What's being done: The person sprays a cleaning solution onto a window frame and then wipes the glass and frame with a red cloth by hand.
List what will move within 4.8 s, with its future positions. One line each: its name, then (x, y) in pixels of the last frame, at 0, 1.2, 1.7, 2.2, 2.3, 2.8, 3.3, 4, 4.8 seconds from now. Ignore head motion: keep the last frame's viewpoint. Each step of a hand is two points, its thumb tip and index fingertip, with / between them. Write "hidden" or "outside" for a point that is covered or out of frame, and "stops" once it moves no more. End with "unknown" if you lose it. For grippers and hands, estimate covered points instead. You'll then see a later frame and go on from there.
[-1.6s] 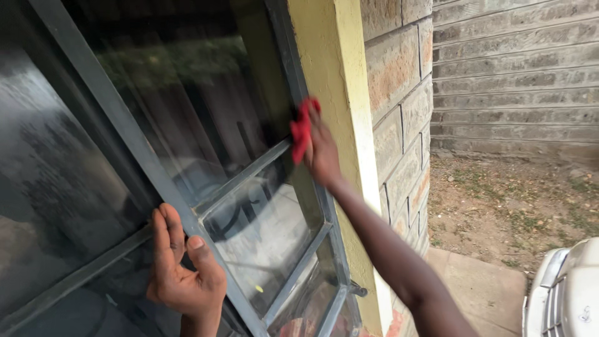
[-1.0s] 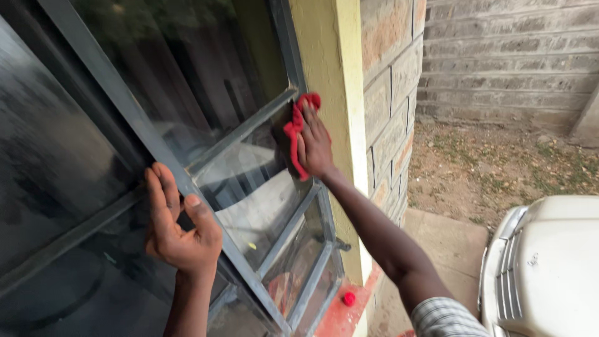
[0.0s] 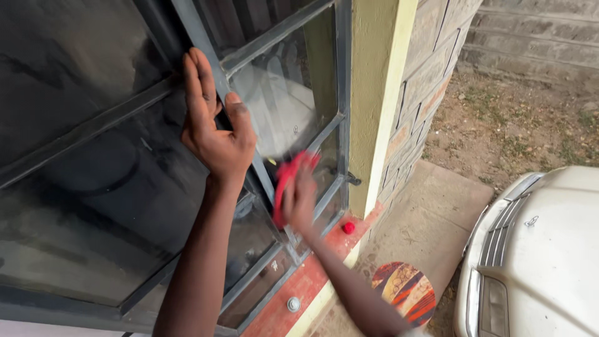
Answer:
red cloth: (290, 183) (308, 212) (306, 231) (305, 253) (304, 258) (324, 265) (319, 266) (301, 277) (323, 285)
silver spray can: (293, 305) (293, 305) (298, 305) (308, 306) (307, 302) (291, 298) (294, 298) (311, 284) (364, 253)
hinged grey metal-framed window panel: (281, 108) (299, 206) (312, 205) (325, 203) (328, 203) (320, 172) (312, 154) stops
left hand: (226, 92)/(187, 59) (289, 326)/(262, 302) (306, 309)/(292, 297) (317, 303)/(302, 297) (316, 300)/(301, 294) (301, 294)/(284, 292) (300, 291)/(282, 287) (323, 279)/(308, 277) (381, 263)/(362, 246)
right hand: (290, 181)/(300, 162) (300, 220)/(313, 206) unknown

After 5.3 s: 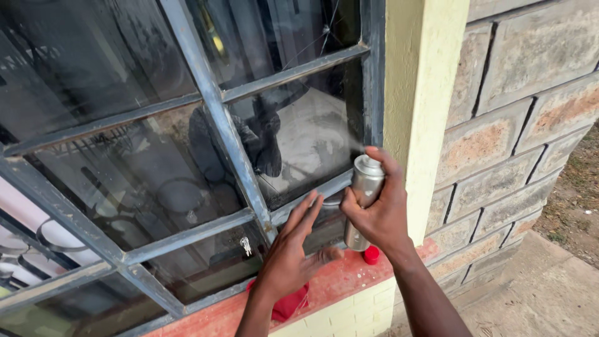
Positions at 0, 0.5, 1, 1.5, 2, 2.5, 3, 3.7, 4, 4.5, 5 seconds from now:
red cloth: (288, 301) (288, 301) (288, 301) (288, 301) (283, 281) (276, 283) (278, 288) (276, 291) (246, 286) outside outside
silver spray can: (362, 201) (368, 153) (296, 111) (392, 72) (382, 214) (332, 286) (317, 267) (386, 256) (322, 289) (219, 302) (224, 305)
left hand: (341, 254)/(318, 195) (273, 242)/(265, 216) (219, 221)/(215, 215) (262, 253)/(253, 252) (284, 286)/(265, 273) (278, 289)/(249, 279) (261, 291)/(251, 291) (255, 291)/(248, 294) (222, 289)/(223, 293) outside outside
right hand: (346, 194)/(373, 152) (346, 144)/(364, 113) (288, 111)/(287, 81) (381, 73)/(400, 25) (375, 203)/(389, 177) (320, 278)/(334, 246) (307, 259)/(317, 237) (371, 250)/(389, 236) (312, 288)/(323, 259) (211, 318)/(212, 289) (219, 322)/(228, 277)

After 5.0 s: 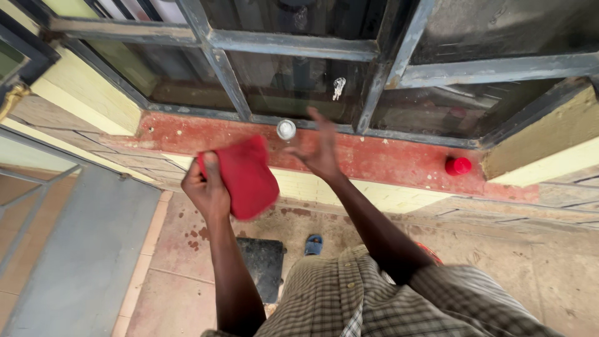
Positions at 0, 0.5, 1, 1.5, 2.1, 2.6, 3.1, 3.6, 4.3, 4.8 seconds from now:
red cloth: (241, 176) (381, 161) (481, 18) outside outside outside (431, 77) (402, 81) (552, 71) (553, 67)
hinged grey metal-framed window panel: (496, 47) (496, 47) (496, 47) outside outside outside outside outside outside outside
left hand: (215, 155)/(222, 158) (400, 142)/(395, 119) outside outside outside outside outside outside (475, 69)/(451, 14) (478, 61)/(457, 11)
right hand: (289, 153)/(313, 115) (417, 140)/(422, 139) (466, 31)/outside (427, 3)/outside outside outside (434, 85)/(473, 50) (420, 75)/(464, 52) (543, 47)/outside (586, 30)/outside

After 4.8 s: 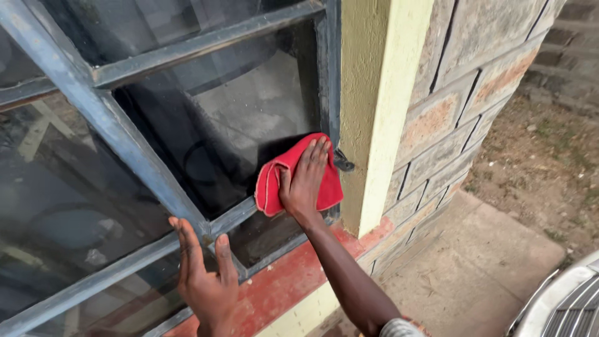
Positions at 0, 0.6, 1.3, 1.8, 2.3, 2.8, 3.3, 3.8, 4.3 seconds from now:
red cloth: (298, 176) (313, 155) (270, 175) (225, 168) (165, 139) (189, 128) (207, 227) (179, 207) (267, 203)
hinged grey metal-framed window panel: (220, 56) (213, 55) (207, 47) (210, 40) stops
left hand: (222, 234)/(180, 218) (216, 232)/(177, 218) (225, 225)/(179, 214) (208, 238)/(144, 227) (190, 247)/(133, 234) (193, 249)/(127, 229) (105, 294)/(116, 226) (79, 315)/(88, 249) (145, 272)/(145, 242)
right hand: (282, 163)/(314, 139) (304, 142)/(320, 115) (255, 174)/(284, 141) (214, 166)/(217, 131) (146, 156)/(144, 97) (176, 141)/(185, 96) (180, 240)/(182, 195) (142, 218)/(157, 173) (264, 196)/(275, 180)

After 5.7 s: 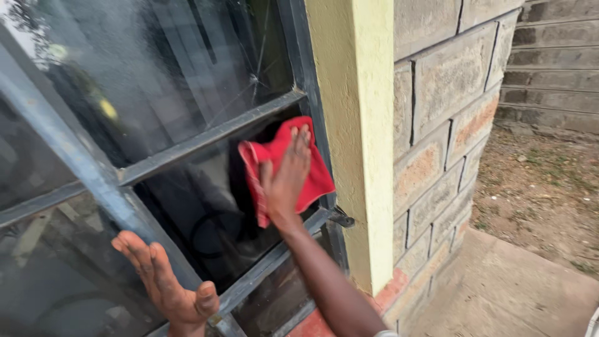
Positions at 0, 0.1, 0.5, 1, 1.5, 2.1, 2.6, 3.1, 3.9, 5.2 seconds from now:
red cloth: (285, 170) (242, 165) (276, 151) (305, 201) (201, 224) (160, 265) (103, 91) (73, 1) outside (267, 101)
hinged grey metal-framed window panel: (220, 134) (217, 127) (215, 129) (211, 132) (209, 132) (209, 132) (212, 131) (216, 129) (207, 132) (209, 131)
left hand: (205, 283)/(150, 244) (201, 284)/(139, 245) (194, 272)/(128, 238) (199, 266)/(131, 237) (116, 310)/(67, 239) outside (43, 309)/outside (34, 287)/outside (71, 268)/outside (117, 233)/(32, 191)
right hand: (260, 164)/(292, 133) (221, 163)/(257, 128) (249, 170)/(256, 130) (290, 198)/(307, 168) (171, 235)/(195, 180) (148, 286)/(140, 227) (57, 130)/(79, 56) outside outside (243, 109)/(241, 98)

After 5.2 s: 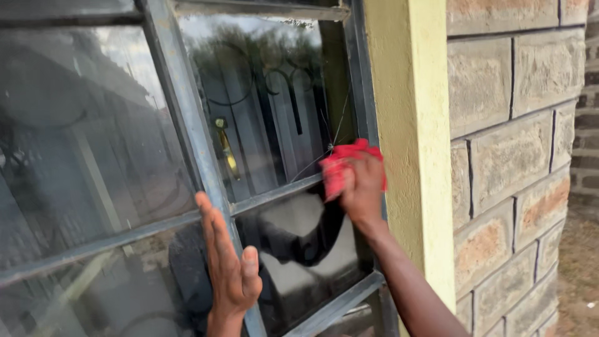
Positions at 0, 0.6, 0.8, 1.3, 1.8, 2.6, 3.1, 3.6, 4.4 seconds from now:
red cloth: (351, 168) (347, 175) (283, 205) (274, 205) (348, 112) (276, 211) (216, 98) (222, 112) (246, 242)
hinged grey metal-framed window panel: (301, 186) (298, 187) (305, 161) (307, 159) (296, 186) (308, 180) (298, 187) (300, 189) (304, 188)
left hand: (247, 245)/(210, 205) (241, 254)/(201, 207) (230, 263)/(189, 218) (244, 258)/(201, 220) (248, 256)/(209, 220) (237, 264)/(198, 219) (218, 276)/(176, 225) (213, 293)/(157, 247) outside
right hand: (332, 173)/(331, 164) (331, 173)/(333, 170) (275, 219)/(271, 204) (264, 219)/(271, 202) (339, 105)/(342, 80) (261, 210)/(264, 183) (184, 89)/(200, 56) (178, 111)/(200, 70) (218, 270)/(221, 233)

